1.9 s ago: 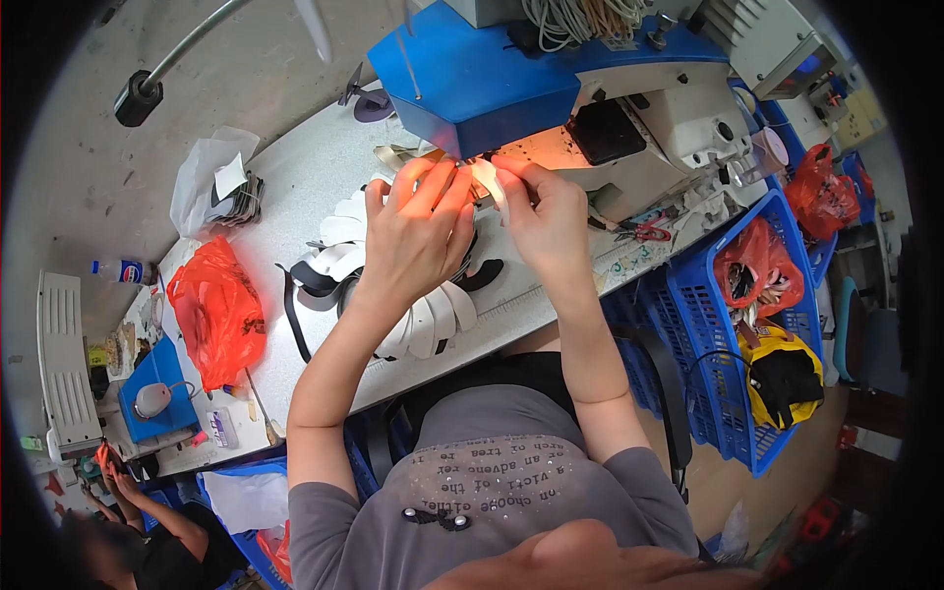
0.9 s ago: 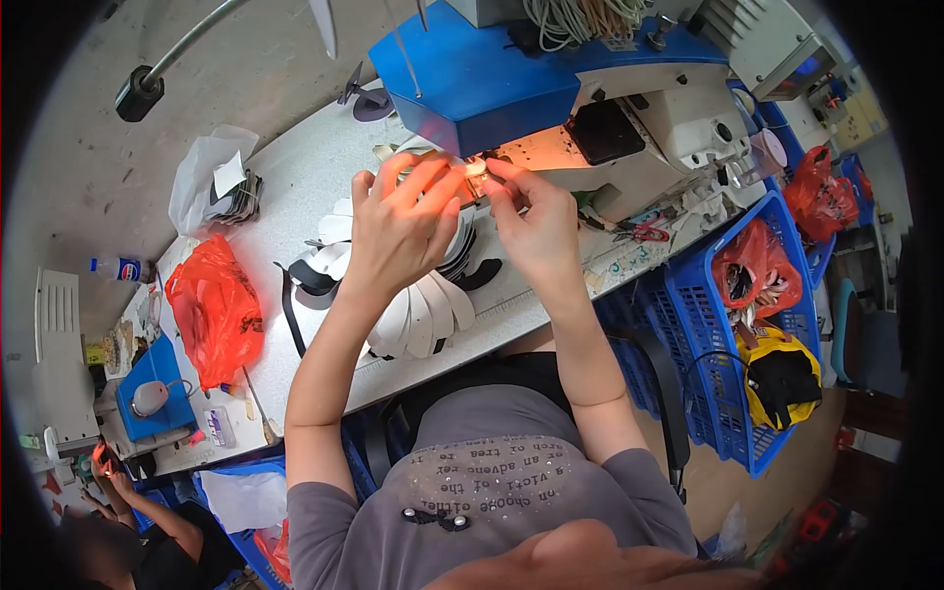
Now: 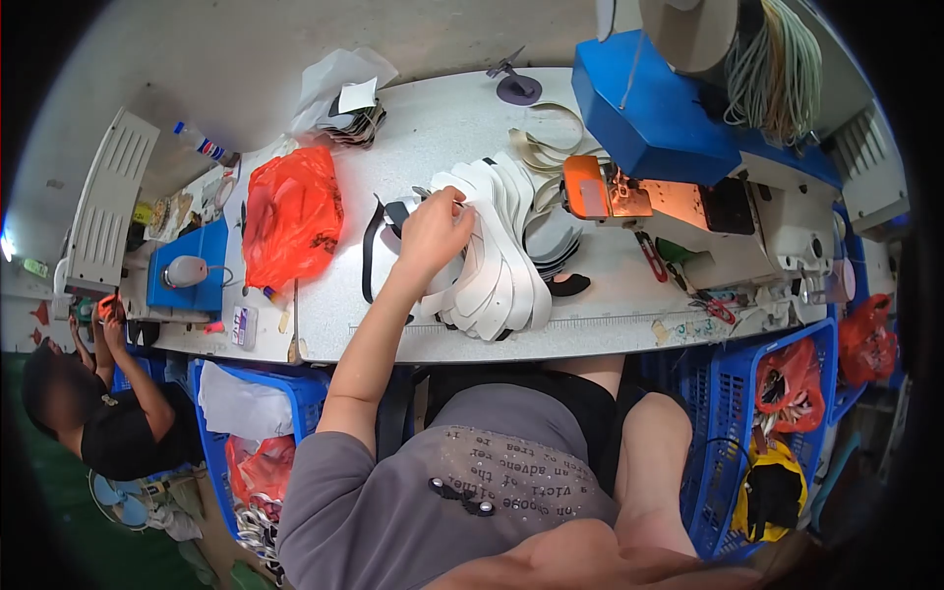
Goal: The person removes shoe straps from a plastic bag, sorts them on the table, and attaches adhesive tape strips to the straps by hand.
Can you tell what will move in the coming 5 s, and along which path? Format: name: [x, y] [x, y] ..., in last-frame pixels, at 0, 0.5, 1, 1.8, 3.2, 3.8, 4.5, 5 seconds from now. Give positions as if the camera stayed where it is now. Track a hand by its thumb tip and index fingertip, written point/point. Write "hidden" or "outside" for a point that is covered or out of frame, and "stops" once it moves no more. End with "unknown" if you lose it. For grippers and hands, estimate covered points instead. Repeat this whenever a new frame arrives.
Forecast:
white shoe strap: [484, 229] [496, 234] [553, 247] [611, 223] [620, 215] [627, 203] [618, 208] [577, 185]
left hand: [473, 211]/[460, 202] [496, 222]/[478, 192] [570, 314]/[571, 283] [589, 245]/[610, 205] [596, 226]/[606, 194] [602, 220]/[605, 193] [599, 220]/[604, 193] [593, 202]/[599, 182]
right hand: outside outside [586, 263]/[584, 252] [627, 211]/[625, 197] [618, 236]/[626, 207] [642, 211]/[636, 195] [627, 209]/[627, 194] [623, 208]/[624, 193]

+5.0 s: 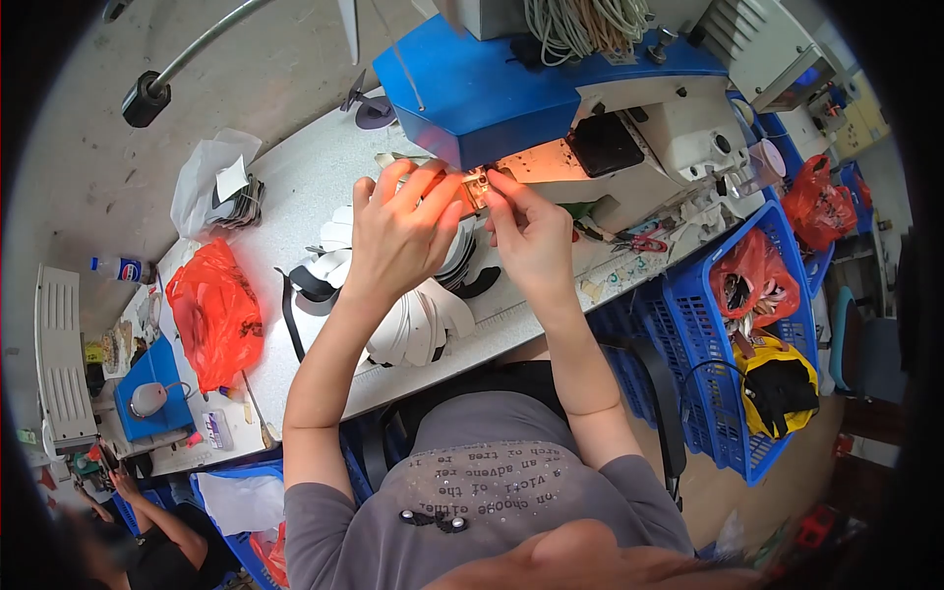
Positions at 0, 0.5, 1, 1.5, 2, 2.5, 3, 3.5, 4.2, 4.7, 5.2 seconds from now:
white shoe strap: [431, 195] [386, 246] hidden hidden hidden hidden hidden hidden hidden hidden hidden
white shoe strap: hidden hidden [398, 269] [379, 276] [509, 249] [486, 214] [480, 210] [486, 206] [489, 198] [489, 190] [484, 203]
left hand: [452, 204]/[452, 181] [373, 231]/[360, 221] [379, 261]/[363, 248] [365, 260]/[352, 243] [495, 324]/[493, 284] [470, 251]/[474, 208] [460, 238]/[468, 200] [459, 229]/[460, 192] [465, 218]/[464, 191] stops
right hand: [487, 196]/[486, 180] [449, 273]/[447, 263] [517, 471]/[553, 523] [511, 496]/[584, 587] [497, 235]/[490, 212] [502, 204]/[495, 185] [488, 202]/[483, 179] [482, 229]/[494, 176] [500, 214]/[500, 182] [504, 191]/[497, 175] [495, 198]/[493, 178]

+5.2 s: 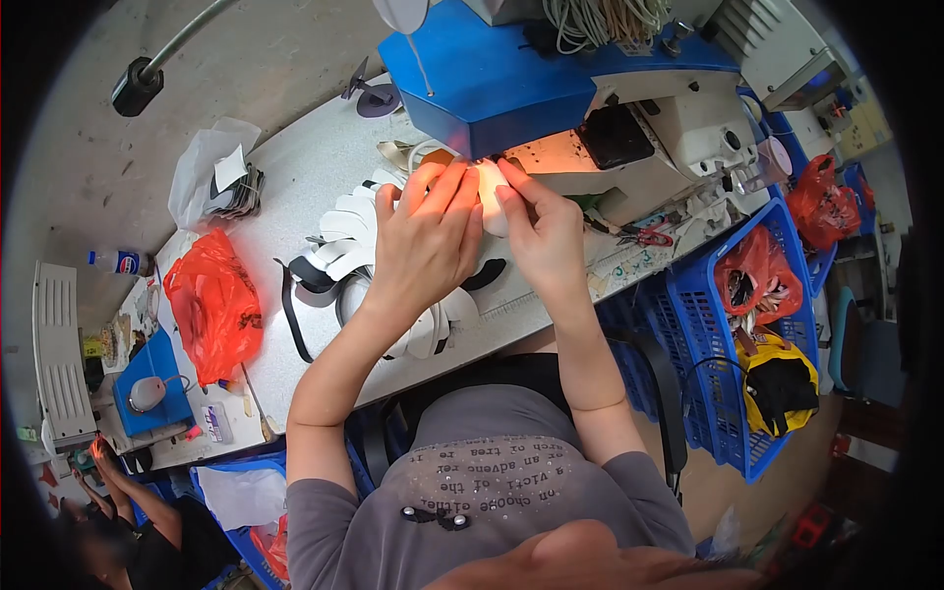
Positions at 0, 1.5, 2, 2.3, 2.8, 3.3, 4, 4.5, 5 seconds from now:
white shoe strap: hidden [418, 271] [501, 231] [493, 204] [491, 211] [496, 193] [500, 185] [497, 179] [492, 189]
left hand: [470, 208]/[469, 185] [409, 269]/[399, 263] [483, 262]/[479, 219] [473, 240]/[476, 197] [467, 227]/[473, 189] [469, 218]/[469, 184] [475, 211]/[472, 180] stops
right hand: [503, 188]/[500, 168] [434, 259]/[438, 249] [521, 223]/[510, 195] [506, 195]/[502, 175] [496, 192]/[496, 167] [494, 215]/[498, 172] [507, 201]/[502, 170] [511, 177]/[501, 160] [502, 187]/[495, 167]

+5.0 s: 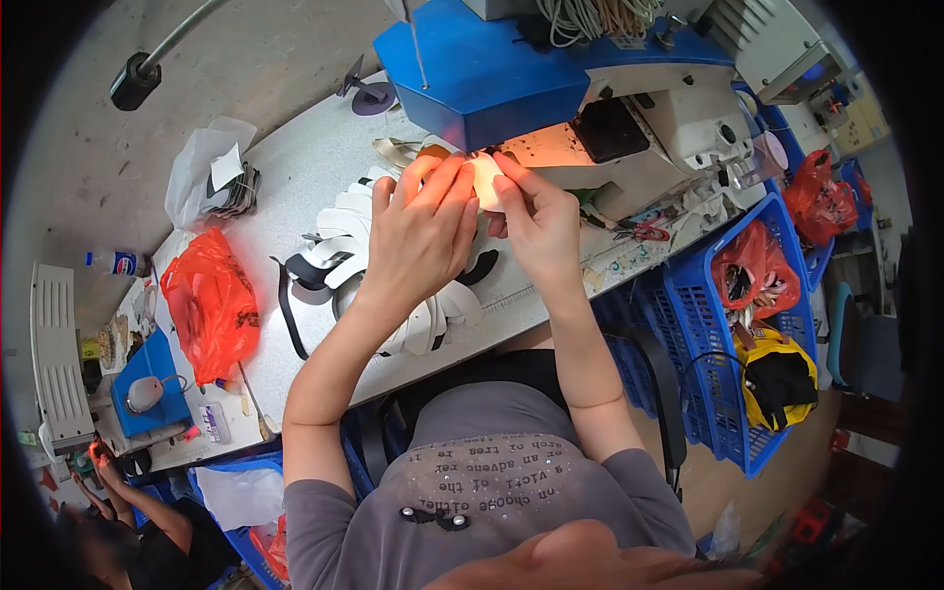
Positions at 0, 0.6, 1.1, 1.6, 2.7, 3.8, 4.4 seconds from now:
white shoe strap: [487, 183] [410, 185] hidden hidden hidden hidden hidden
white shoe strap: hidden hidden [394, 260] [462, 249] [485, 182] [490, 172] [479, 174]
left hand: [468, 201]/[464, 177] [439, 175]/[439, 152] [357, 272]/[356, 257] [454, 281]/[486, 259] [462, 216]/[464, 176] [470, 199]/[467, 170] [406, 140]/[406, 132]
right hand: [498, 180]/[490, 161] [492, 184]/[485, 163] [447, 274]/[445, 271] [471, 229]/[464, 234] [485, 182]/[491, 158] [505, 178]/[499, 161] [493, 188]/[490, 171]

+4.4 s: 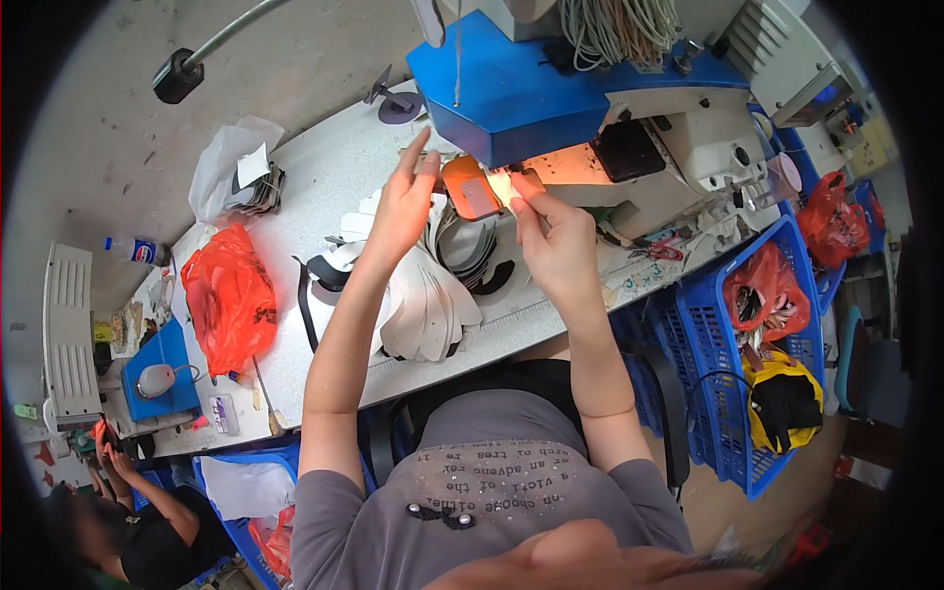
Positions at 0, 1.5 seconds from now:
white shoe strap: [501, 189] [456, 204]
left hand: [433, 152]/[432, 144] [470, 234]/[445, 184]
right hand: [515, 203]/[512, 186] [490, 205]/[491, 200]

